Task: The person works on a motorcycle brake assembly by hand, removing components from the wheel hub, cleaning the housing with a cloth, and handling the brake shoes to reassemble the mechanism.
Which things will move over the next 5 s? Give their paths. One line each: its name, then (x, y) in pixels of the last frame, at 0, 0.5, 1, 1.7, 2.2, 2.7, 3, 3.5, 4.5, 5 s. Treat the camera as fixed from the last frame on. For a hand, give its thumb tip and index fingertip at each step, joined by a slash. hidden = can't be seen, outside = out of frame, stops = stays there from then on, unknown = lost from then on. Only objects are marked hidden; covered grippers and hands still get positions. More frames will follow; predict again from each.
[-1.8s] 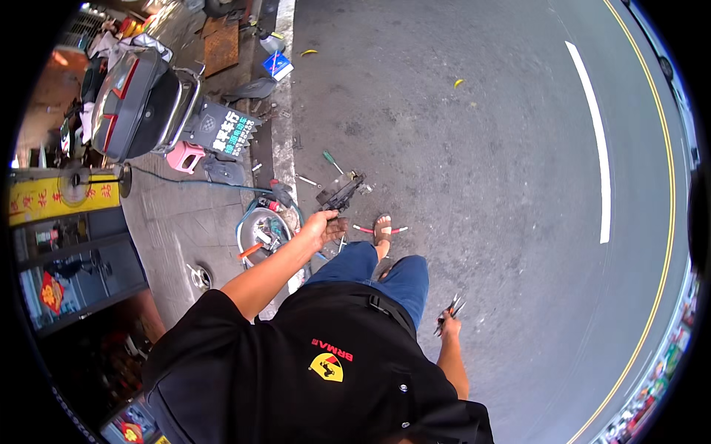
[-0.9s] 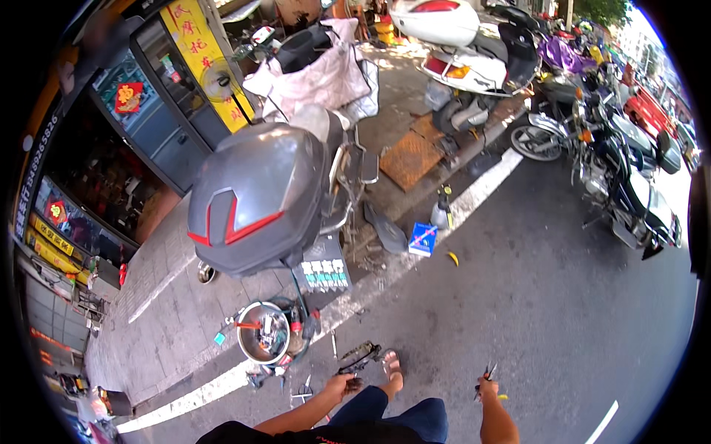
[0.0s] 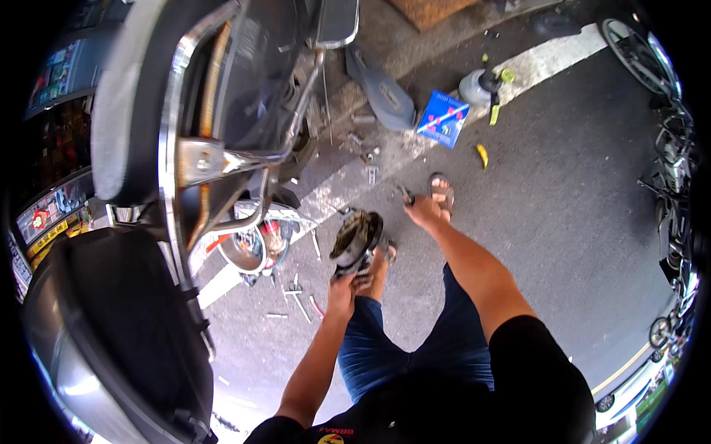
round drum brake plate with brake shoes: (355, 239) (337, 167) (337, 147) (330, 146) (327, 141) (332, 138) (325, 140) (312, 143) (313, 145) (305, 143)
orange-handled pliers: (405, 195) (362, 159) hidden hidden (347, 175) stops
left hand: (354, 269)/(358, 261) (341, 186)/(343, 179) (338, 164)/(340, 153) (332, 165)/(324, 161) (281, 171)/(258, 187) unknown
right hand: (402, 202)/(414, 202) (365, 168)/(372, 162) (347, 139)/(339, 152) (342, 131)/(326, 137) (339, 125)/(322, 131) (339, 127)/(333, 126) (332, 130)/(331, 123) (316, 136)/(321, 123) (318, 137)/(322, 129) (311, 134)/(328, 125)

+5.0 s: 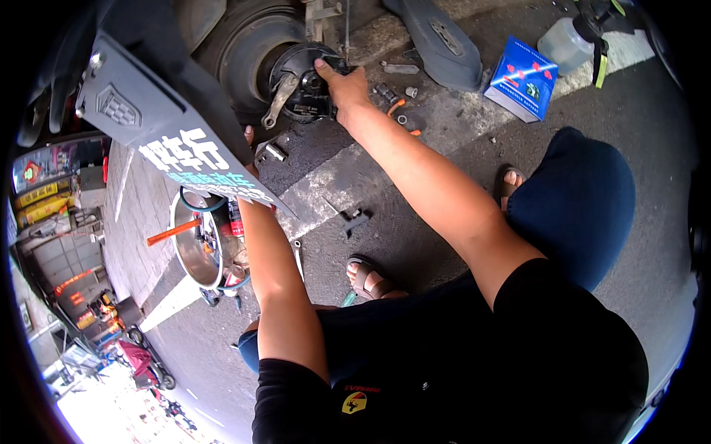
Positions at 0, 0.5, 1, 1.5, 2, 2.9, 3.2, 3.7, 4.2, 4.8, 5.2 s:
round drum brake plate with brake shoes: (306, 83) (303, 80) (308, 80) (308, 72) (353, 63) (289, 77) (279, 77) (292, 74) (295, 72) (299, 66) (297, 66)
scooter rear wheel with hub: hidden (267, 65) (273, 64) (280, 50) (276, 54) (269, 61) (259, 61) (262, 52) stops
right hand: (316, 61)/(347, 66) (302, 76)/(330, 42) (312, 68)/(328, 70) (305, 76)/(341, 50) (332, 71)/(348, 53) (292, 65)/(305, 66) (284, 66)/(305, 65) (289, 65)/(323, 66) (296, 58)/(323, 70) (297, 78)/(313, 62) (312, 84)/(317, 66)

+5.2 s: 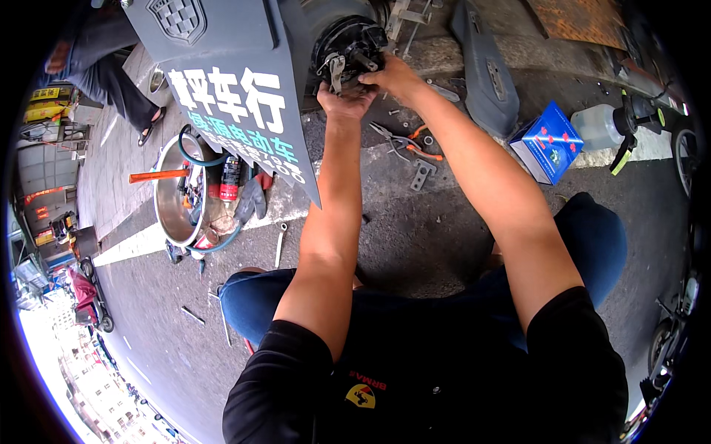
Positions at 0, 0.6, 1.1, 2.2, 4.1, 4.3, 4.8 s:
left hand: (325, 79)/(352, 59) (322, 80)/(350, 60) (320, 83)/(349, 61) (312, 80)/(337, 66) (309, 71)/(349, 65) (308, 71)/(340, 67) (311, 69)/(335, 68)
right hand: (359, 75)/(367, 59) (365, 50)/(371, 46) (357, 62)/(372, 41) (362, 41)/(374, 41) (367, 41)/(376, 41) (370, 43)/(376, 49) (374, 49)/(380, 61)

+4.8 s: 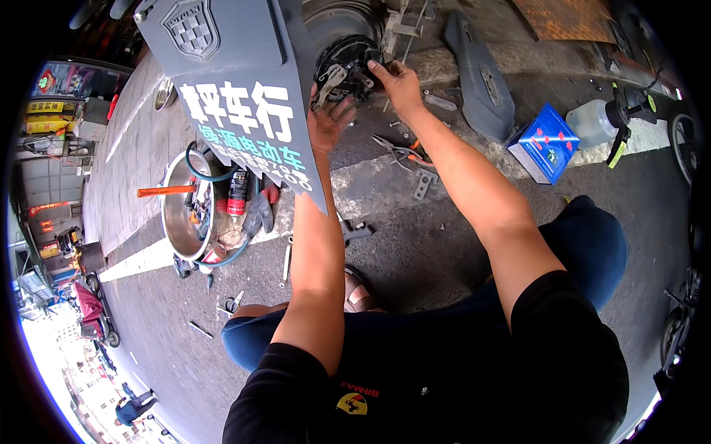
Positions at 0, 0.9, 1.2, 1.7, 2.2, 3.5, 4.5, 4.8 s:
round drum brake plate with brake shoes: (349, 70) (353, 77) (350, 78) (345, 79) (353, 83) (401, 96) (401, 84) (411, 86)
left hand: (313, 84)/(335, 83) (309, 81)/(328, 86) (306, 84)/(323, 92) (278, 119)/(285, 107) (225, 124)/(230, 125) (329, 129)/(387, 117) (356, 113)/(408, 108) (369, 116)/(426, 108)
right hand: (371, 63)/(378, 75) (376, 73)/(376, 79) (376, 74)/(376, 83) (366, 70)/(370, 73) (374, 77)/(377, 78) (414, 85)/(433, 80) (416, 73)/(441, 70) (422, 74)/(449, 66)

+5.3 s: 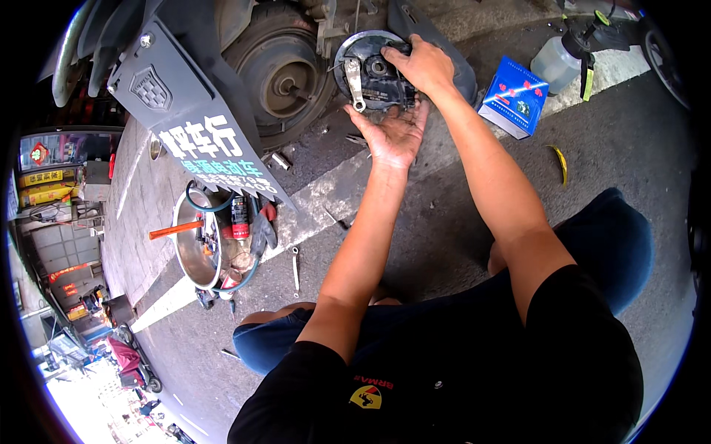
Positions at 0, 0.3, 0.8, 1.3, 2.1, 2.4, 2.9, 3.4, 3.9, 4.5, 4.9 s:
round drum brake plate with brake shoes: (375, 72) (382, 67) (393, 52) (423, 36) (341, 134) (334, 159) (345, 255) (347, 271) (359, 274) (356, 265) (314, 277)
left hand: (343, 105)/(399, 90) (349, 99)/(406, 88) (369, 83)/(394, 77) (454, 97)/(373, 46) (362, 157)/(300, 148) (354, 196)/(303, 178) (366, 293)/(332, 278) (362, 296)/(351, 293) (365, 296)/(328, 276) (371, 285)/(324, 270) (335, 290)/(286, 294)
right hand: (386, 54)/(413, 43) (390, 47)/(419, 41) (412, 36)/(417, 35) (438, 36)/(408, 29) (347, 130)/(324, 133) (351, 153)/(332, 153) (359, 230)/(347, 237) (358, 263)/(358, 258) (377, 250)/(375, 260) (370, 236)/(368, 246) (318, 245)/(317, 254)

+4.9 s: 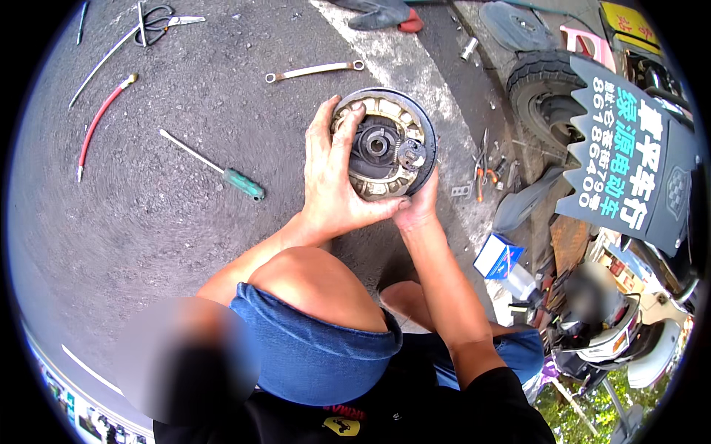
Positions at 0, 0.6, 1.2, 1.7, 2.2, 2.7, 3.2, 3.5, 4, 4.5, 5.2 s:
round drum brake plate with brake shoes: (383, 143) (392, 143) (390, 144) (387, 146) (383, 150) (391, 165) (387, 158) stops
left hand: (398, 200)/(362, 107) (406, 192)/(378, 104) (405, 191)/(377, 107) (404, 193)/(373, 110) unknown
right hand: (432, 142)/(398, 128) (442, 141)/(403, 124) (437, 142)/(400, 126) (430, 143)/(396, 128) (416, 149)/(391, 139) (416, 167)/(398, 160) (431, 156)/(398, 143) (431, 153)/(398, 140) (427, 154)/(395, 142) (420, 157)/(395, 146) (427, 154)/(398, 145)

